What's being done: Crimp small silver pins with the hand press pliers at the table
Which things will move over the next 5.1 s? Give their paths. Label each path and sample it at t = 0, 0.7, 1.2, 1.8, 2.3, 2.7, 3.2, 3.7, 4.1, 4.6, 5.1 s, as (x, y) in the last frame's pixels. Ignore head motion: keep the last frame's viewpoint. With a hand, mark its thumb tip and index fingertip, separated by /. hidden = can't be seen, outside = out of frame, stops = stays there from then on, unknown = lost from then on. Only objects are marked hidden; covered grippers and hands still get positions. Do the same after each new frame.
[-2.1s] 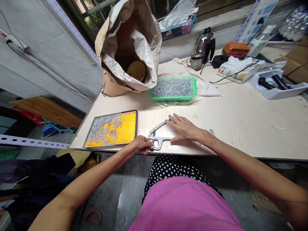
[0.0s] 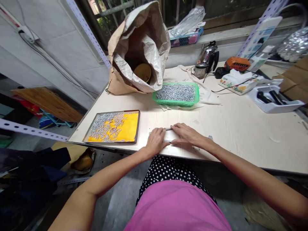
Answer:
silver hand press pliers: (167, 136) (154, 138) (155, 143) (161, 136) (164, 138) (163, 135) (162, 135) (163, 134) (162, 134) (162, 136) (162, 137)
left hand: (170, 143)/(168, 132) (182, 161)/(178, 144) (182, 163)/(177, 143) (130, 122)/(132, 124) (125, 121)/(126, 122) (131, 120)/(132, 121) (156, 137)/(154, 139) (157, 137)/(154, 140) (158, 140)/(155, 142) (157, 142)/(153, 144) (159, 143)/(153, 145)
right hand: (172, 140)/(171, 131) (151, 144)/(149, 143) (146, 138)/(146, 139) (168, 123)/(166, 122) (169, 143)/(168, 136) (170, 138)/(168, 136) (171, 138)/(170, 138) (171, 137)/(170, 138) (171, 137)/(170, 138) (170, 143)/(168, 123) (170, 141)/(168, 126)

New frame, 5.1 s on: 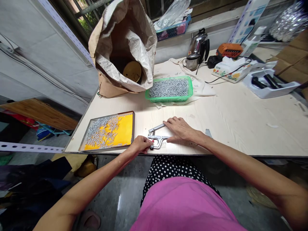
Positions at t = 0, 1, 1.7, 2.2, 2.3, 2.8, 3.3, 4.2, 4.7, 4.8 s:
silver hand press pliers: (159, 136) (167, 134) (168, 132) (156, 135) (156, 137) (154, 141) (159, 140) (157, 137) stops
small silver pin: hidden hidden hidden hidden hidden hidden hidden (145, 137) (151, 142) (151, 142)
left hand: (156, 143)/(151, 146) (168, 140)/(169, 128) (169, 136)/(167, 129) (181, 151)/(177, 138) (181, 151)/(177, 138) (184, 159)/(179, 149) (115, 129)/(115, 130) (143, 138)/(144, 139) (152, 141)/(150, 145) (152, 141)/(150, 146)
right hand: (167, 140)/(164, 124) (173, 141)/(172, 131) (171, 135)/(171, 128) (167, 118)/(167, 118) (162, 122)/(160, 121) (147, 144)/(148, 145) (157, 90)/(157, 86) (162, 141)/(159, 138) stops

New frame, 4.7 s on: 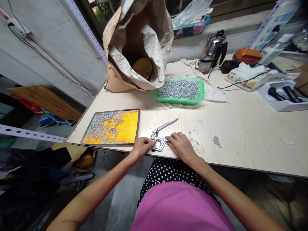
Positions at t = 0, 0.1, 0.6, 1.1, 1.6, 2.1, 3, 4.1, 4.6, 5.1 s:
silver hand press pliers: (161, 137) (161, 137) (161, 138) (161, 139) (161, 141) (162, 141) (164, 140) (172, 136) (158, 138) (157, 143)
left hand: (156, 142)/(154, 146) (156, 142)/(153, 147) (156, 144)/(152, 149) (156, 145)/(152, 150) (157, 147)/(152, 151) (157, 148)/(153, 151) (161, 146)/(161, 142) (174, 140)/(171, 138) (183, 159)/(182, 145) (186, 164)/(181, 145)
right hand: (169, 143)/(166, 139) (168, 142)/(166, 139) (170, 142)/(169, 126) (173, 146)/(166, 125) (172, 145)/(166, 127) (173, 147)/(169, 130) (173, 144)/(174, 137) (176, 138)/(176, 139) (175, 127)/(174, 125) (152, 148)/(153, 148)

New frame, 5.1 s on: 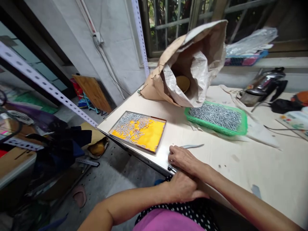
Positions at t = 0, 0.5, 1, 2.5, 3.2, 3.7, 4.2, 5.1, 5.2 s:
silver hand press pliers: (177, 160) (183, 155) (184, 159) (184, 156) (185, 156) (185, 157) (186, 158) (196, 159) (196, 159)
left hand: (210, 199)/(206, 173) (207, 189)/(207, 174) (145, 128)/(145, 130) (180, 161)/(171, 164) (179, 164)/(172, 166) (183, 167)/(171, 166) (182, 167)/(171, 166) (198, 167)/(198, 155) (198, 163)/(196, 157)
right hand: (171, 162)/(172, 164) (183, 128)/(180, 127) (194, 144)/(191, 138) (200, 165)/(196, 166) (199, 165)/(195, 165) (195, 167)/(194, 143) (198, 170)/(197, 150) (204, 167)/(202, 159) (203, 162)/(202, 160)

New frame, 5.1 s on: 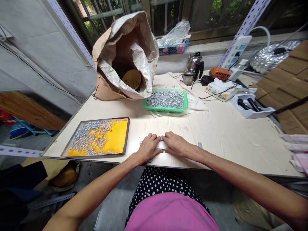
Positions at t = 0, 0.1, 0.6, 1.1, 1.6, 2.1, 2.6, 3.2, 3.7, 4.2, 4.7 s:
silver hand press pliers: (161, 144) (161, 144) (151, 143) (149, 147) (144, 147) (143, 152) (148, 153) (149, 150) (150, 148) stops
left hand: (163, 151)/(161, 140) (163, 147)/(160, 143) (168, 156)/(167, 143) (178, 175)/(175, 162) (103, 142)/(105, 144) (106, 141)/(107, 144) (105, 139)/(107, 140) (142, 155)/(140, 159) (147, 155)/(141, 160) (147, 157)/(141, 161) (149, 157)/(141, 162)
right hand: (166, 149)/(164, 142) (165, 145)/(165, 143) (165, 137)/(163, 133) (145, 154)/(145, 155) (137, 154)/(138, 157) (136, 156)/(137, 158) (154, 111)/(151, 105) (157, 155)/(158, 155) (159, 148)/(159, 150) (159, 147)/(158, 150) (160, 153)/(155, 133)

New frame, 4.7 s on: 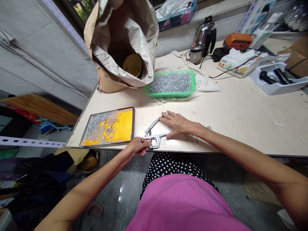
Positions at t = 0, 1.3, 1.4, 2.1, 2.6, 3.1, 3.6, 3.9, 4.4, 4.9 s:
silver hand press pliers: (156, 135) (167, 131) (167, 131) (155, 134) (154, 138) (150, 138) (153, 137) (153, 137) (155, 137) (156, 136)
small silver pin: (151, 142) hidden hidden hidden hidden hidden (147, 117) hidden hidden hidden
small silver pin: hidden hidden hidden hidden hidden hidden (131, 133) (143, 136) (149, 141) (149, 142)
left hand: (156, 143)/(148, 148) (169, 136)/(166, 129) (169, 132)/(165, 130) (177, 147)/(174, 134) (182, 168)/(179, 160) (113, 132)/(116, 133) (129, 135)/(132, 135) (143, 137)/(143, 139) (150, 140)/(148, 145) (151, 142)/(147, 146)
right hand: (167, 138)/(160, 120) (172, 134)/(171, 131) (172, 131)/(172, 131) (169, 122)/(168, 120) (150, 144)/(152, 145) (148, 146)/(152, 149) (148, 117)/(147, 118) (158, 92)/(155, 87) (167, 139)/(168, 140) (167, 139)/(168, 140)

